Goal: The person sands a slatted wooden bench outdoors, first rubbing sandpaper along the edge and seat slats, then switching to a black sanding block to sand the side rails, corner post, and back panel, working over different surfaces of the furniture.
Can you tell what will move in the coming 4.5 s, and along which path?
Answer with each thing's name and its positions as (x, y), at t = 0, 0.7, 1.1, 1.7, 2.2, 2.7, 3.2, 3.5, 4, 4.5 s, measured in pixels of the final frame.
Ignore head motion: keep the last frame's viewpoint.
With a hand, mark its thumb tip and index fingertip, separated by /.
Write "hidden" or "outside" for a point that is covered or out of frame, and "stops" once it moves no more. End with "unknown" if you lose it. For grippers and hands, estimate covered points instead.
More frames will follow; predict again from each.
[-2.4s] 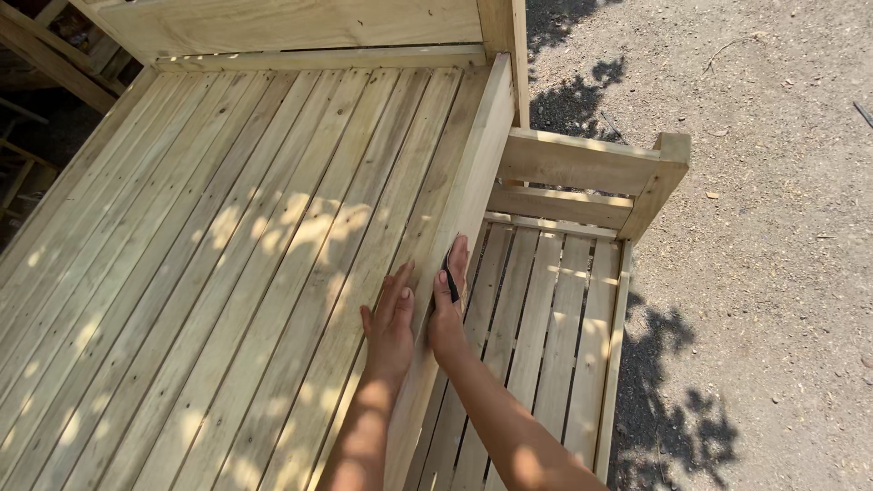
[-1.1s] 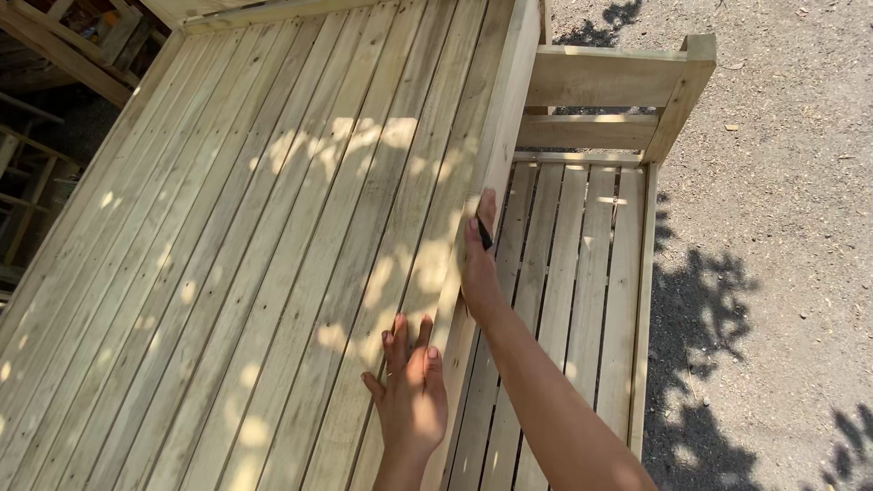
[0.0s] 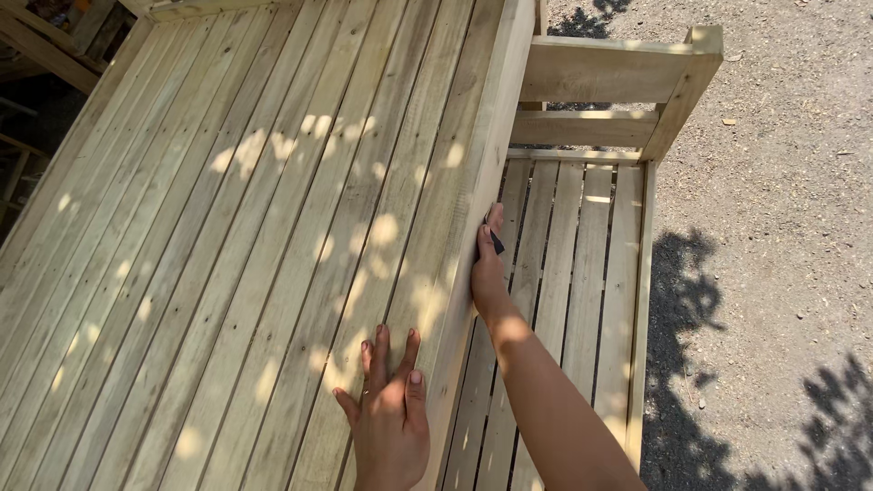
folded black sandpaper with tan backing: (492, 240) (502, 203) (464, 322) (453, 369) (451, 370) (446, 378) (455, 345) (511, 140) (435, 345) outside
left hand: (413, 370)/(412, 332) (409, 373)/(408, 334) (412, 372)/(409, 333) (413, 372)/(407, 334) (414, 368)/(410, 328) (414, 369)/(411, 330) (417, 372)/(413, 333) (421, 367)/(418, 329) (393, 378)/(387, 339) outside
right hand: (483, 228)/(497, 205) (491, 184)/(480, 182) (457, 295)/(474, 255) (449, 344)/(463, 300) (443, 340)/(463, 293) (439, 332)/(457, 278) (447, 299)/(469, 252) (494, 118)/(505, 102) (419, 337)/(440, 282) outside

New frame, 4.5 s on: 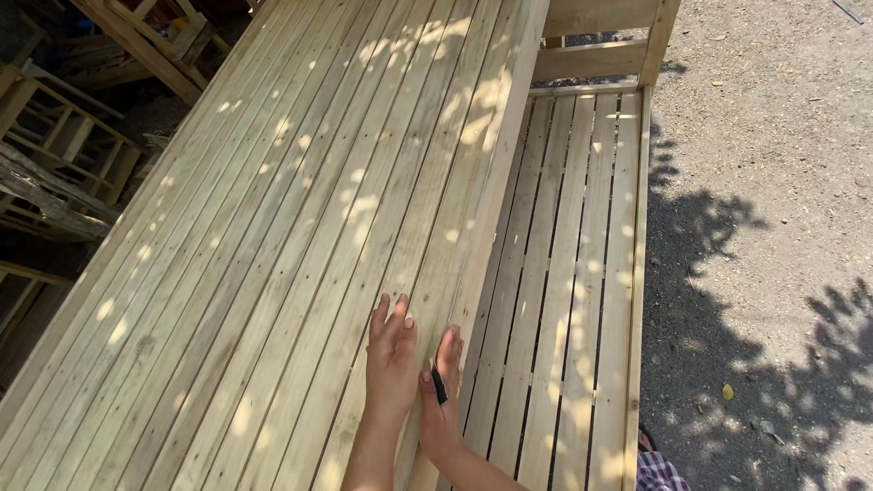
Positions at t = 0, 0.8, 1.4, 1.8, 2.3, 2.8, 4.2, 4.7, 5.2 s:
folded black sandpaper with tan backing: (438, 383) (501, 162) (524, 167) (506, 197) (485, 279) (486, 292) (495, 234) (480, 274) (511, 171)
left hand: (411, 318)/(408, 295) (461, 250)/(447, 235) (461, 262)/(449, 242) (459, 261)/(447, 241) stops
right hand: (429, 360)/(454, 321) (487, 151)/(509, 136) (513, 154)/(500, 159) (496, 182)/(508, 163) (480, 250)/(489, 227) (483, 259)/(491, 242) (486, 215)/(498, 193) (473, 240)/(489, 214) (505, 159)/(503, 153)

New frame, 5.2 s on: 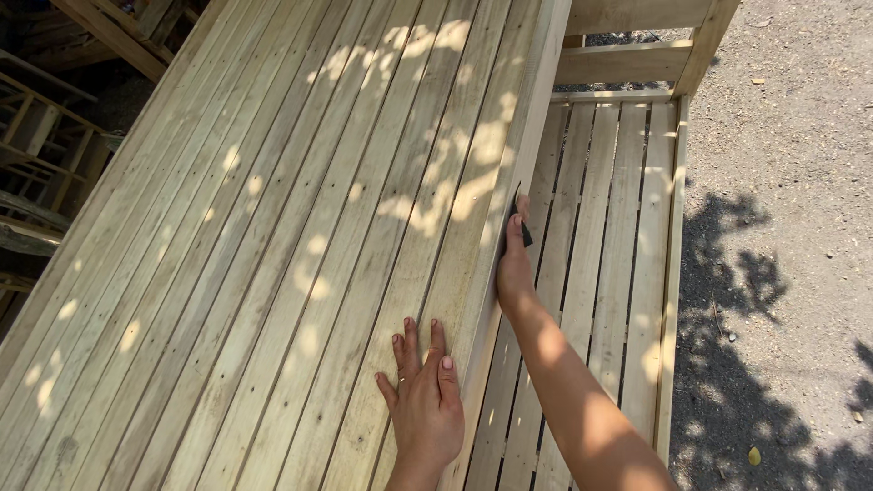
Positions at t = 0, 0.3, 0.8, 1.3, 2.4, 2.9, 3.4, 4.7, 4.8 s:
folded black sandpaper with tan backing: (522, 229) (508, 288) (504, 288) outside outside (488, 387) (504, 356) (459, 482) (458, 470)
left hand: (446, 358)/(435, 322) (448, 356)/(436, 320) (450, 330)/(441, 300) outside/(346, 472) outside/(400, 468) outside/(412, 478) outside/(415, 482) outside/(414, 480) outside/(415, 480)
right hand: (516, 218)/(511, 199) (499, 270)/(510, 239) (496, 274)/(505, 242) outside/(438, 476) outside (473, 389)/(486, 341) (491, 351)/(494, 316) (440, 477)/(473, 407) (444, 455)/(476, 391)

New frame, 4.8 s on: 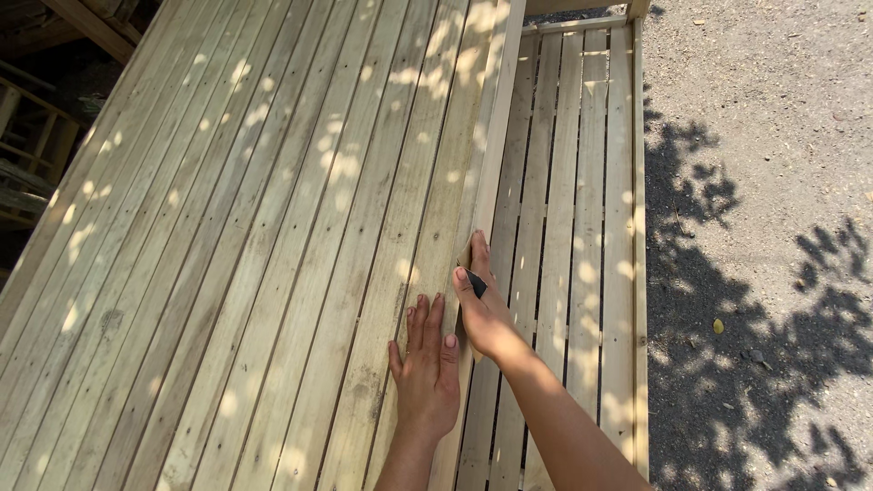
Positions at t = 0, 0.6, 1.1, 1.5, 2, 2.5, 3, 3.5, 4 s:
folded black sandpaper with tan backing: (473, 284) (484, 247) (472, 333) (480, 302) (490, 269) (479, 295) (498, 224) (417, 432) outside
left hand: (451, 332)/(438, 297) (448, 336)/(436, 301) (444, 336)/(435, 303) (444, 335)/(434, 301) (444, 333)/(434, 298) (447, 334)/(435, 299) (446, 329)/(436, 294) (341, 482)/(360, 409) outside
right hand: (463, 261)/(482, 228) (473, 233)/(488, 215) (466, 303)/(475, 268) (470, 291)/(477, 264) (481, 261)/(488, 245) (471, 279)/(485, 258) (489, 208)/(484, 200) (391, 434)/(409, 366) outside

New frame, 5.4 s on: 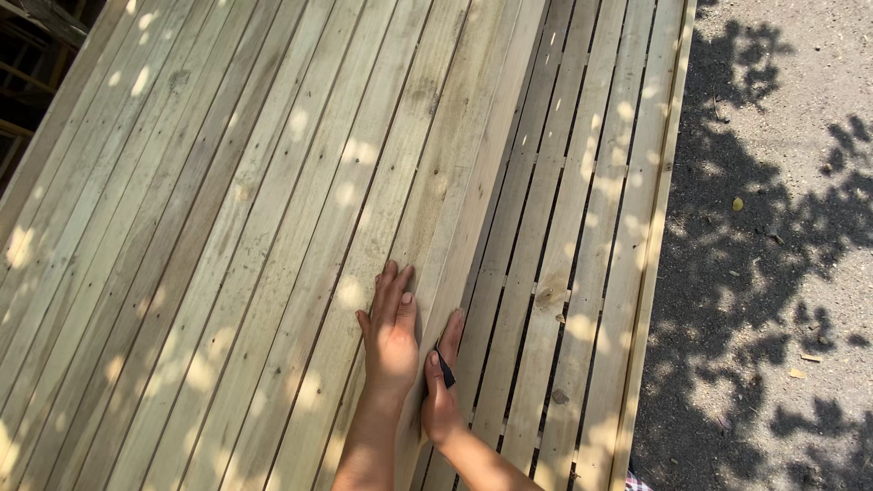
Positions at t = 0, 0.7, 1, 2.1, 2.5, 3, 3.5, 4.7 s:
folded black sandpaper with tan backing: (443, 368) (460, 265) (499, 170) (433, 382) (506, 167) (494, 215) (468, 248) (449, 364)
left hand: (414, 292)/(414, 265) (412, 300)/(414, 272) (419, 298)/(413, 269) (437, 241)/(438, 211) (436, 237)/(439, 213) (437, 237)/(441, 212) (437, 236)/(440, 212) (422, 223)/(413, 196)
right hand: (440, 335)/(460, 301) (455, 234)/(481, 202) (498, 144)/(492, 150) (423, 338)/(452, 294) (499, 147)/(512, 140) (487, 197)/(498, 194) (470, 216)/(487, 198) (446, 329)/(430, 328)

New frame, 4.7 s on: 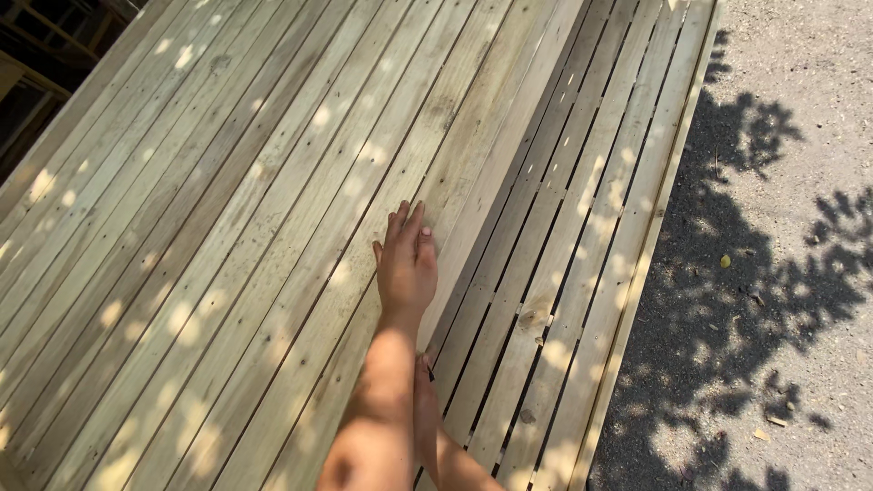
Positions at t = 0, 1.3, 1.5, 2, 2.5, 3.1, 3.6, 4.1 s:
folded black sandpaper with tan backing: (428, 371) outside (368, 324) (303, 436) (385, 282) (388, 242) (384, 260) (337, 401)
left hand: (425, 234)/(421, 208) outside (368, 314)/(348, 345) (287, 425)/(301, 428) (368, 268)/(352, 256) (374, 229)/(365, 275) (373, 250)/(362, 283) (335, 380)/(328, 360)
right hand: (431, 337)/(416, 335) (339, 281)/(321, 274) (343, 273)/(314, 268) (322, 278)/(297, 272) (302, 289)/(289, 289) (293, 289)/(270, 313) (295, 299)/(269, 318) (299, 295)/(273, 315)

